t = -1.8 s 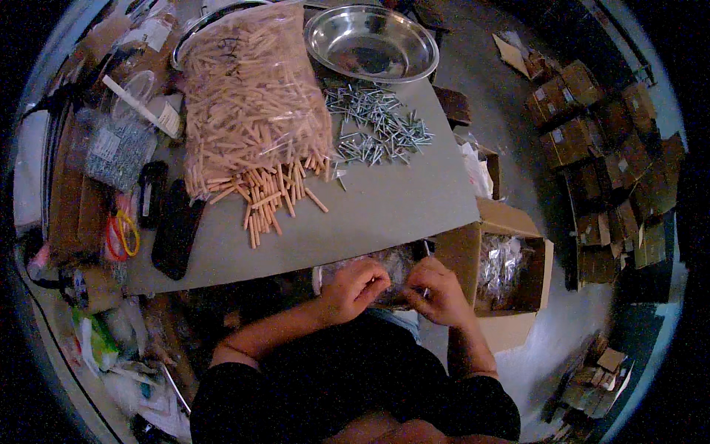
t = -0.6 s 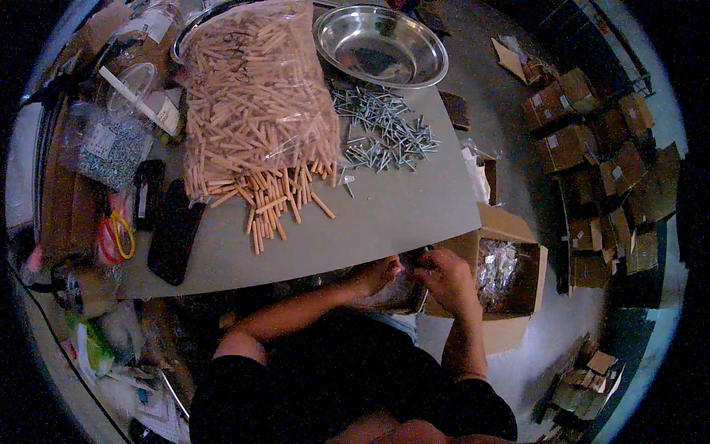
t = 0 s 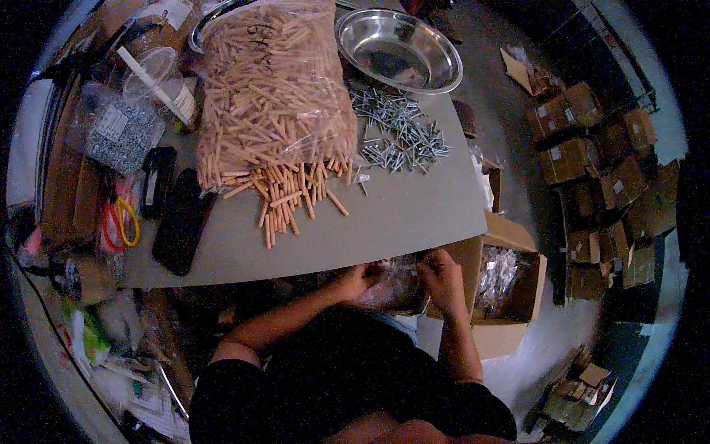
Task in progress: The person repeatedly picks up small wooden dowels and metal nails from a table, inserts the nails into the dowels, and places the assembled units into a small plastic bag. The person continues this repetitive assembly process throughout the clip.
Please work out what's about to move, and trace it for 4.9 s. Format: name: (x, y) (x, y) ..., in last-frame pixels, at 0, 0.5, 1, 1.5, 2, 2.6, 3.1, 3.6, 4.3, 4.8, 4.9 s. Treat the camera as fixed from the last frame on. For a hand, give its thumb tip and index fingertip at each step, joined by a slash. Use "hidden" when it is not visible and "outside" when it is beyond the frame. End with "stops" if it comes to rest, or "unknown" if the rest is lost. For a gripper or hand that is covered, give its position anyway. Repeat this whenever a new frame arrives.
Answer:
small clear plastic bag: (375, 274) (366, 286) (354, 287) (364, 292) (368, 289) (348, 265) (345, 270) (370, 298) (394, 279) stops
wooden dowel: (337, 203) (337, 203) (352, 211) (389, 264) hidden hidden hidden hidden hidden hidden hidden
bunch of metal nails: hidden hidden hidden hidden hidden hidden (386, 209) (394, 222) (417, 226) (400, 269) (399, 271)
left hand: (381, 287)/(383, 263) (376, 279)/(377, 280) (368, 296)/(367, 296) (380, 307)/(375, 297) (388, 301)/(386, 286) (365, 271)/(360, 260) (363, 280)/(358, 272) (384, 313)/(380, 304) (408, 293)/(407, 282) (417, 294)/(424, 277) (415, 293)/(421, 277)
right hand: (420, 267)/(426, 265) (401, 268)/(406, 260) (362, 217)/(356, 199) (401, 248)/(395, 237) (383, 267)/(382, 261) (413, 187)/(421, 168) (393, 225)/(397, 209) (403, 229)/(406, 216) (432, 226)/(428, 214) (419, 279)/(409, 268) (419, 276)/(411, 266)

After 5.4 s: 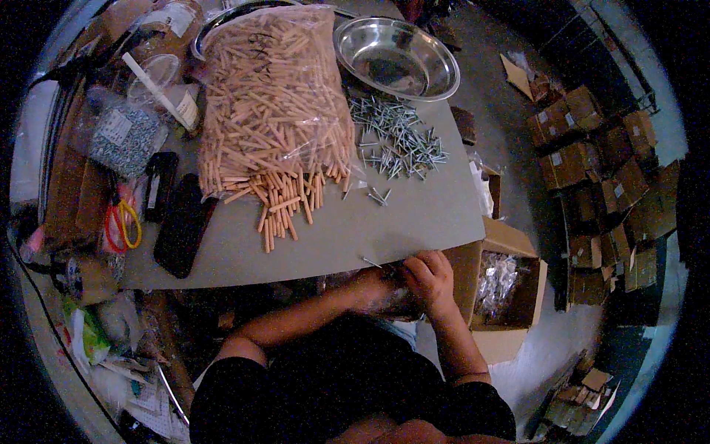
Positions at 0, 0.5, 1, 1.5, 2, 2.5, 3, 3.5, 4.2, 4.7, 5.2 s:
small clear plastic bag: (392, 277) (387, 277) (382, 300) (387, 299) (390, 303) hidden hidden hidden hidden hidden hidden
left hand: (400, 298)/(406, 280) (392, 293)/(397, 275) (388, 323)/(398, 291) (389, 293)/(388, 284) (385, 288)/(382, 291) (380, 290)/(382, 275) (378, 307)/(378, 298) (386, 312)/(394, 305) (384, 301)/(387, 293) (389, 300)/(392, 294) (382, 284)/(385, 280)
right hand: (408, 270)/(409, 263) (404, 280)/(405, 275) (396, 300)/(393, 290) (397, 302)/(404, 292) (406, 298)/(407, 301) (448, 276)/(451, 272) (345, 258)/(340, 245) (345, 265)/(339, 254) (389, 232)/(387, 218) (336, 270)/(331, 243) (349, 276)/(346, 243)

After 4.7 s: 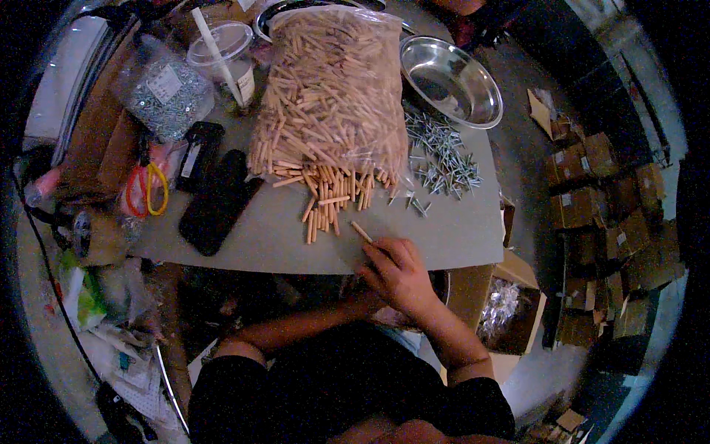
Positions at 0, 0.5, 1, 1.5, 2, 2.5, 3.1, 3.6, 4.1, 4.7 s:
small clear plastic bag: (380, 298) (375, 294) (370, 290) (382, 292) (379, 282) (395, 302) (401, 306) (394, 303) (403, 290) (405, 286)
wooden dowel: (362, 232) (370, 235) (380, 251) hidden hidden hidden hidden hidden hidden hidden
bunch of metal nails: (419, 206) (419, 206) (419, 206) (419, 206) (419, 206) (419, 206) (419, 206) (411, 200) (417, 234) (414, 280)
left hand: (401, 310)/(403, 303) (396, 293)/(399, 290) (394, 281)/(399, 281) (384, 274)/(394, 275) (383, 282)/(382, 270) (400, 309)/(399, 307) (408, 322)/(404, 309) (399, 318)/(402, 302) (416, 304)/(412, 296) (420, 302)/(424, 289)
right hand: (366, 272)/(368, 244) (377, 278)/(383, 246) (387, 280)/(381, 257) (399, 299)/(398, 288) (423, 302)/(422, 291) (432, 288)/(433, 280) (413, 312)/(420, 306) (431, 220)/(413, 204) (428, 239)/(417, 224) (426, 287)/(418, 275)

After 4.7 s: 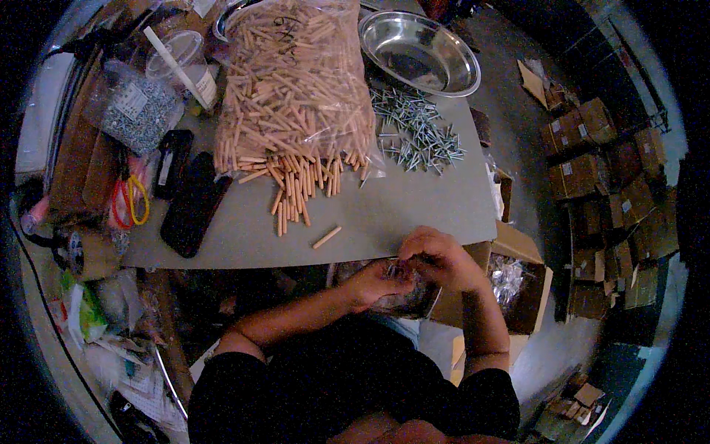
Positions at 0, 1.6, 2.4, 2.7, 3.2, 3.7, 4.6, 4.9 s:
small clear plastic bag: (394, 272) (391, 290) (393, 289) (393, 296) (480, 289) hidden hidden hidden
left hand: (411, 288)/(414, 274) (397, 318)/(397, 296) (404, 311)/(406, 285) (397, 292)/(394, 286) (387, 286)/(388, 271) (388, 274)/(387, 266) (377, 293)/(378, 286) (378, 295)/(381, 289)
right hand: (412, 272)/(401, 260) (404, 308)/(392, 296) (403, 307)/(407, 295) (406, 300)/(412, 291) (488, 290)/(492, 292) (429, 281)/(438, 272) (345, 268)/(331, 245) (360, 280)/(353, 259)

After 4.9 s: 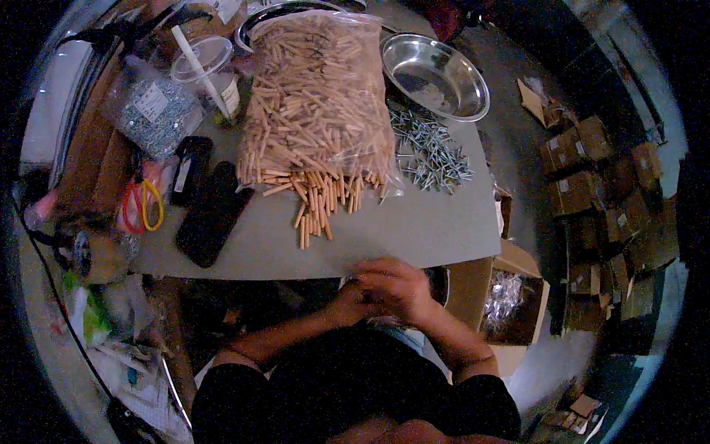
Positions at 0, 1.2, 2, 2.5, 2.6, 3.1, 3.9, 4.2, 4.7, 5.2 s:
small clear plastic bag: hidden (396, 300) (388, 293) (382, 295) (376, 294) (389, 312) (403, 297) (402, 299) (400, 308) (511, 294)
bunch of metal nails: hidden (430, 177) (409, 241) (421, 228) (422, 228) (423, 229) (413, 288) hidden hidden hidden
left hand: (387, 307)/(389, 301) (409, 316)/(405, 308) (404, 307)/(398, 302) (396, 316)/(392, 308) (386, 318)/(383, 309) (396, 333)/(394, 321) (411, 322)/(416, 295) (410, 309)/(413, 283) (403, 303)/(400, 298) (396, 290)/(401, 278)
right hand: (375, 292)/(369, 271) (440, 197)/(432, 182) (421, 254)/(419, 232) (423, 240)/(431, 223) (422, 242)/(433, 223) (426, 238)/(431, 224) (418, 306)/(411, 289) (420, 307)/(421, 297) (411, 310)/(417, 302) (503, 301)/(508, 305)

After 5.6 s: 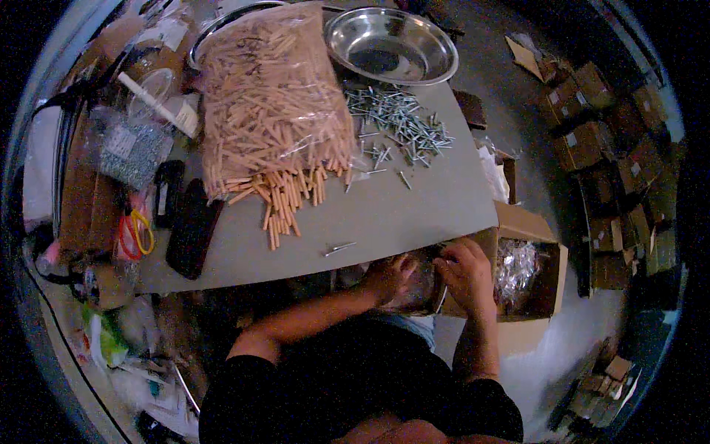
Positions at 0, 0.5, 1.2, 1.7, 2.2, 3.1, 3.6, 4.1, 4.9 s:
small clear plastic bag: hidden hidden hidden (382, 286) (382, 308) (361, 282) stops
wooden dowel: hidden hidden hidden (352, 207) (356, 203) (372, 256) (367, 274) hidden hidden
left hand: (407, 279)/(413, 261) (426, 279)/(427, 271) (403, 285)/(396, 285) (395, 293)/(394, 287) (390, 320)/(389, 306) (374, 294)/(375, 273) (369, 286)/(366, 266) (362, 292)/(365, 268) (374, 288)/(377, 271)
right hand: (442, 261)/(449, 254) (358, 248)/(353, 234) (332, 200)/(327, 170) (362, 231)/(360, 202) (371, 217)/(373, 204) (386, 262)/(397, 251) (388, 285)/(396, 268) (387, 294)/(378, 279) (420, 181)/(414, 166)

